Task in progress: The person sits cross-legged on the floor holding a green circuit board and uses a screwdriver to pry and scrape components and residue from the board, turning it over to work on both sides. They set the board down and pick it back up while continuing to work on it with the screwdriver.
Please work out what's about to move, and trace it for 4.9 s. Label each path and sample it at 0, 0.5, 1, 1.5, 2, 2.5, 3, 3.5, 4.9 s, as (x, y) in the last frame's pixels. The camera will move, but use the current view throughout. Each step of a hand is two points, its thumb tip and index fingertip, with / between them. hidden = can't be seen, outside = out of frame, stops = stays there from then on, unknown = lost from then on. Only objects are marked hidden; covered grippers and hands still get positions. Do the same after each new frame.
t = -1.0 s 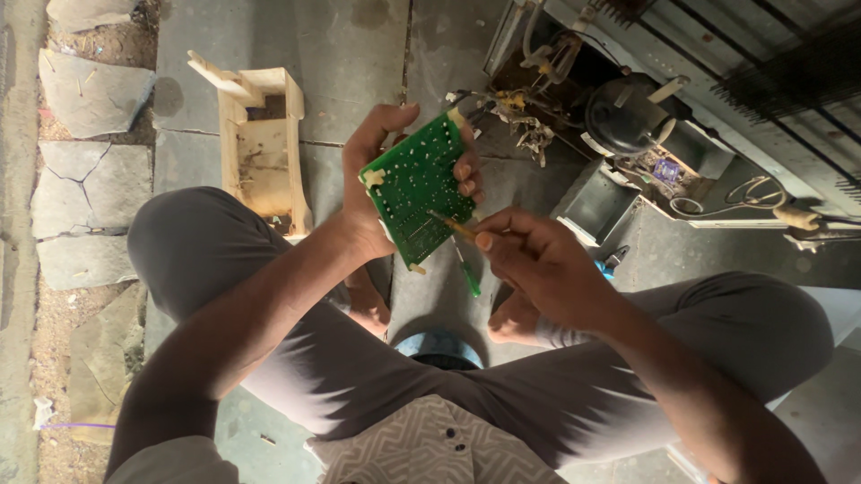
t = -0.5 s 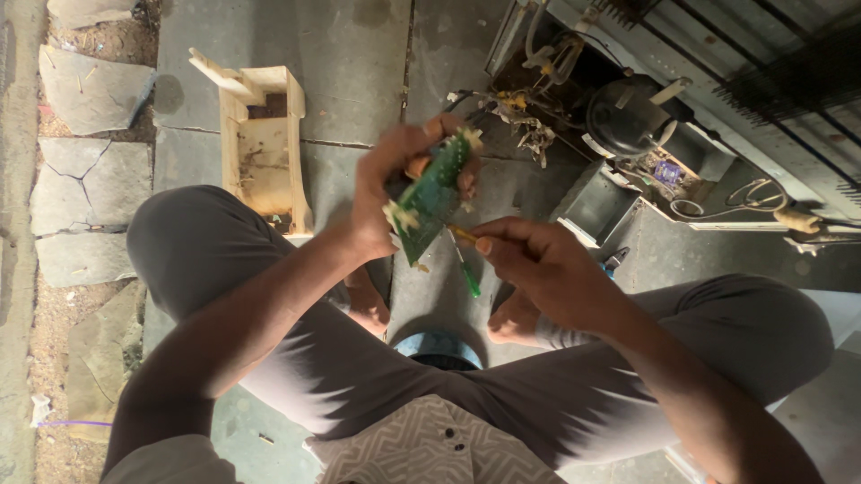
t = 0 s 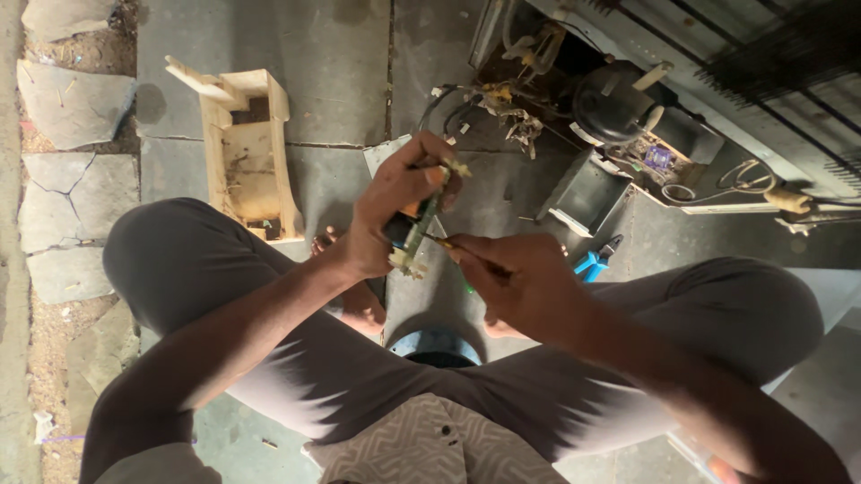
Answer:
green circuit board: (422, 218) (417, 214) (391, 190) (392, 195) (410, 169) (415, 155) (422, 159) (419, 180) (417, 158)
small yellow screwdriver: (464, 254) (470, 253) (453, 218) (452, 218) (463, 200) (463, 206) (470, 219) (464, 238) (473, 222)
left hand: (436, 193)/(452, 186) (419, 149)/(443, 172) (379, 116)/(427, 132) (380, 125)/(432, 140) (379, 115)/(402, 117) (384, 107)/(386, 101) (429, 128)/(394, 107) (438, 143)/(394, 123) (430, 119)/(383, 102)
right hand: (463, 266)/(445, 247) (468, 280)/(449, 237) (461, 229)/(453, 224) (465, 229)/(452, 226) (481, 215)/(462, 220) (477, 224)/(460, 214) (481, 232)/(469, 218) (473, 247)/(453, 239) (475, 233)/(465, 214)

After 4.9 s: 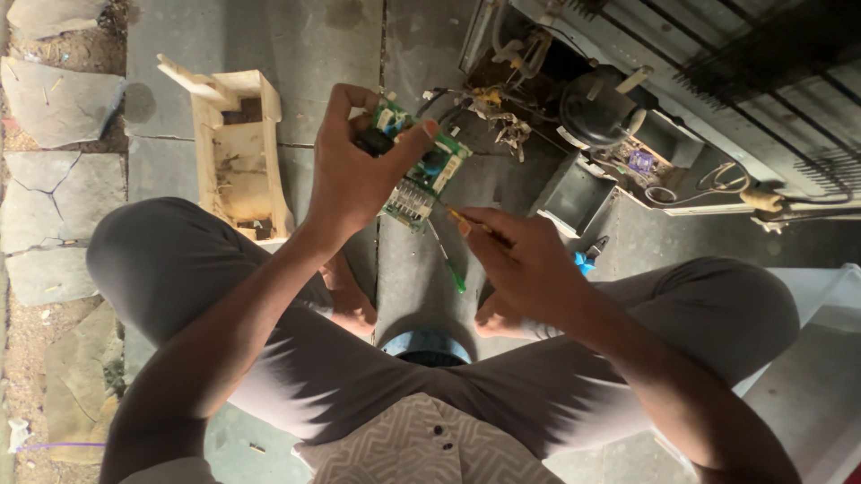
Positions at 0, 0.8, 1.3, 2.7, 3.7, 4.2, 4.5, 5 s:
green circuit board: (416, 163) (415, 166) (405, 171) (338, 91) (347, 105) (324, 102) (345, 142) (357, 150)
small yellow screwdriver: (467, 222) (447, 231) (432, 238) (421, 232) (394, 254) (393, 263) stops
left hand: (429, 127)/(384, 111) (416, 111)/(390, 112) (402, 116)/(383, 122) (281, 64)/(300, 64) (305, 78)/(311, 78) (287, 75)/(290, 78) (315, 117)/(318, 115) (328, 121)/(329, 118)
right hand: (469, 232)/(460, 215) (462, 245)/(448, 233) (459, 250)/(437, 235) (434, 257)/(428, 229) (407, 257)/(407, 237) (408, 208)/(416, 184) (432, 191)/(448, 160) (516, 196)/(534, 191)

